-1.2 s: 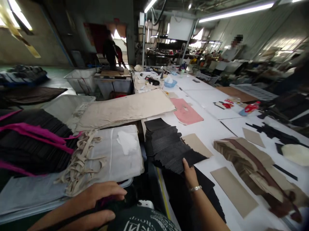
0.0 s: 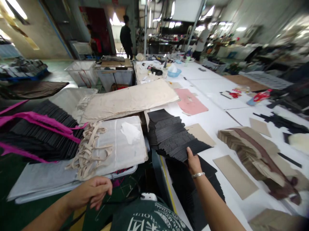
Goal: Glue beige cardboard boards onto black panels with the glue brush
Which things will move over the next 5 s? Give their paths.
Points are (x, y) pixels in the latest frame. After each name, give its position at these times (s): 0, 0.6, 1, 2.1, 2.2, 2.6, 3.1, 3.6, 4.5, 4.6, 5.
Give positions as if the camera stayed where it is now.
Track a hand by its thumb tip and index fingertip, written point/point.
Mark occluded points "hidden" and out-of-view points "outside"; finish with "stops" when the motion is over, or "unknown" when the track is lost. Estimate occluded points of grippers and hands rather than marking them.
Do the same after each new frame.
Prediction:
large fanned stack of black panels: (173, 136) (174, 134) (174, 129) (176, 128) (176, 128) stops
left hand: (108, 183)/(113, 193) (167, 151)/(173, 145) (181, 157)/(189, 147) (181, 154)/(189, 145) stops
right hand: (187, 147)/(187, 148) (192, 148)/(192, 148) (189, 143)/(191, 144) (198, 147)/(197, 144) (197, 147)/(196, 144) (195, 146)/(194, 143) (196, 146)/(196, 143) (197, 147)/(196, 146) stops

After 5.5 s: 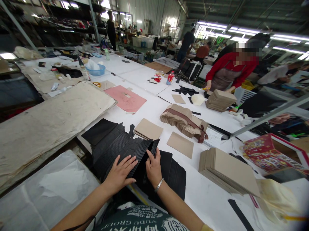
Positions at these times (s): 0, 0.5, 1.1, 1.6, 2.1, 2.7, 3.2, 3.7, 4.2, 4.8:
right hand: (150, 160)/(147, 150) (149, 160)/(145, 151) (149, 161)/(145, 152) (147, 161)/(143, 152) (147, 161)/(141, 153) stops

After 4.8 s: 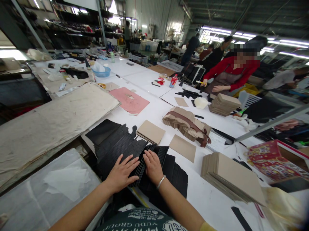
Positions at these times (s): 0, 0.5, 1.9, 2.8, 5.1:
large fanned stack of black panels: (117, 148) (116, 147) (116, 147) (112, 148) (119, 154)
left hand: (137, 177)/(141, 162) (137, 177)/(140, 162) (133, 170)/(139, 162) (128, 168)/(131, 158) (111, 144)/(109, 141)
right hand: (148, 163)/(142, 155) (147, 162)/(141, 153) (150, 163)/(142, 154) (135, 153)/(136, 149) (135, 160)/(140, 153)

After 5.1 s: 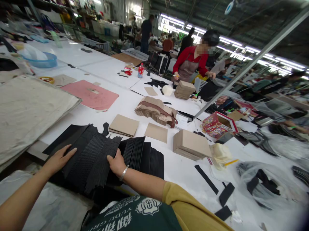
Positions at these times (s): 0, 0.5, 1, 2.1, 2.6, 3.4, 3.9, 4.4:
large fanned stack of black panels: (86, 156) (76, 160) (77, 161) (44, 153) (53, 165) stops
smaller stack of black panels: (150, 166) (150, 166) (150, 166) (150, 166) (150, 166) (146, 172) (145, 174) (153, 175)
thin bunch of black panels: (133, 153) (133, 153) (133, 153) hidden (119, 154) (110, 156) (107, 156) (130, 158)
left hand: (75, 149)/(74, 146) (116, 182)/(117, 165) (110, 176)/(117, 166) (82, 158)/(80, 147) (113, 166)/(107, 154) (109, 161)/(94, 143) (98, 161)/(83, 148) (120, 161)/(114, 143)

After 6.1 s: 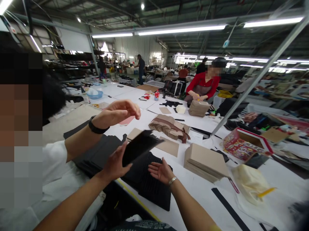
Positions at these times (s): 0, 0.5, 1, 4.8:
smaller stack of black panels: (152, 182) (159, 172) (153, 169) (147, 174)
thin bunch of black panels: (140, 146) (157, 163) (152, 160) (139, 169)
left hand: (130, 164)/(127, 144) (136, 177)/(144, 176) (134, 170)/(138, 169) (143, 161)/(142, 155)

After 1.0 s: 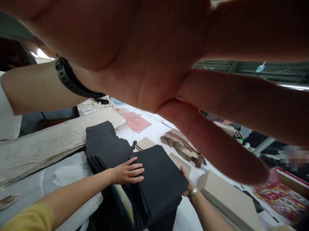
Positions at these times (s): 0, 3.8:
smaller stack of black panels: (157, 186) (149, 191)
thin bunch of black panels: (158, 175) (142, 181)
left hand: (137, 180)/(141, 180) (148, 173)/(148, 166)
right hand: (181, 166)/(171, 174) (168, 184)/(162, 183)

